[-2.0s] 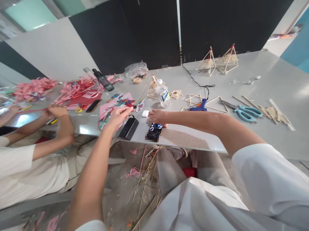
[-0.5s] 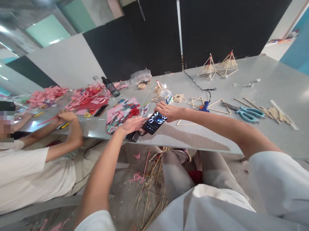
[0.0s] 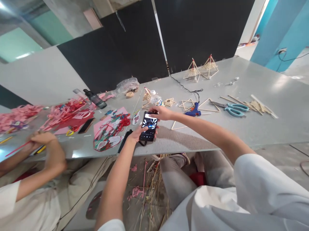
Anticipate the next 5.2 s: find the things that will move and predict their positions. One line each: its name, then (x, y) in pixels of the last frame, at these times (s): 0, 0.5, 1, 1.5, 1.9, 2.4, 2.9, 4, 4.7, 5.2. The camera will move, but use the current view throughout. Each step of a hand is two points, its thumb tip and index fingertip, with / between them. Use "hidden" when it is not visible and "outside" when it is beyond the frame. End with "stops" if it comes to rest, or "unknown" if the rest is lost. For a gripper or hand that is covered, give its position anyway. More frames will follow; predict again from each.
left hand: (148, 129)/(154, 125) (141, 120)/(151, 120) (140, 124)/(150, 121) (137, 122)/(148, 120) (138, 121)/(150, 119) (139, 120)/(150, 119) (139, 120)/(150, 118) (139, 121)/(150, 119) (143, 122)/(150, 120) (141, 122)/(149, 120)
right hand: (149, 116)/(149, 115) (182, 122)/(177, 125) (173, 134)/(171, 133) (148, 137)/(149, 126) (148, 136)/(150, 126) (148, 137)/(151, 126) (148, 136)/(151, 127) (153, 128)/(153, 121) (152, 132)/(153, 116) (150, 135)/(157, 114)

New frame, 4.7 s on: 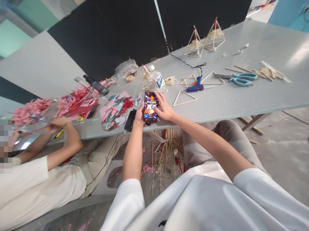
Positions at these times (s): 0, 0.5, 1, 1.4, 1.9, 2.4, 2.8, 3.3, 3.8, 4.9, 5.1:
right hand: (154, 108)/(153, 92) (152, 111)/(158, 91) (150, 115)/(156, 92) (151, 110)/(158, 91) (151, 105)/(159, 94) (149, 115)/(159, 91) (156, 102)/(158, 93) (156, 103)/(156, 91) (152, 110)/(151, 95) (157, 102)/(158, 91) unknown

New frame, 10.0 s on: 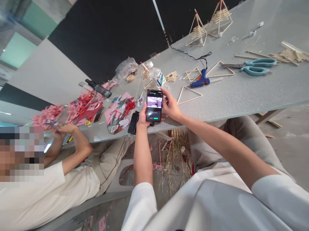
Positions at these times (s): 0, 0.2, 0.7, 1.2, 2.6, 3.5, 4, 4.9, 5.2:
black smartphone: (154, 105) (155, 104) (149, 103) (145, 105) (146, 107) (147, 107) stops
left hand: (145, 102)/(157, 101) (146, 101)/(158, 101) (139, 105)/(152, 104) (141, 112)/(150, 106) (142, 114)/(149, 109) (143, 113)/(151, 107) stops
right hand: (163, 99)/(159, 88) (163, 97)/(160, 86) (157, 105)/(155, 95) (155, 115)/(151, 101) (157, 115)/(151, 100) (155, 118)/(152, 100) (155, 117)/(153, 100) (155, 116)/(153, 99) (155, 114)/(155, 96)

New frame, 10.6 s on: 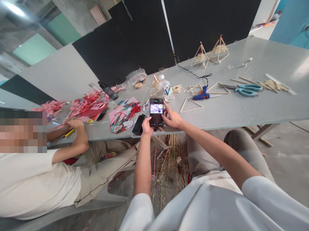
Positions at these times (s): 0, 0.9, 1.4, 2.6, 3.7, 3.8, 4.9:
left hand: (151, 117)/(157, 114) (148, 114)/(155, 113) (148, 114)/(155, 112) (148, 113)/(155, 111) (149, 115)/(156, 114) (149, 116)/(155, 114) (150, 123)/(152, 117)
right hand: (162, 116)/(163, 102) (163, 117)/(159, 107) (163, 116)/(159, 107) (163, 117)/(159, 107) (159, 119)/(159, 107) (157, 120)/(157, 109) (155, 123)/(156, 112)

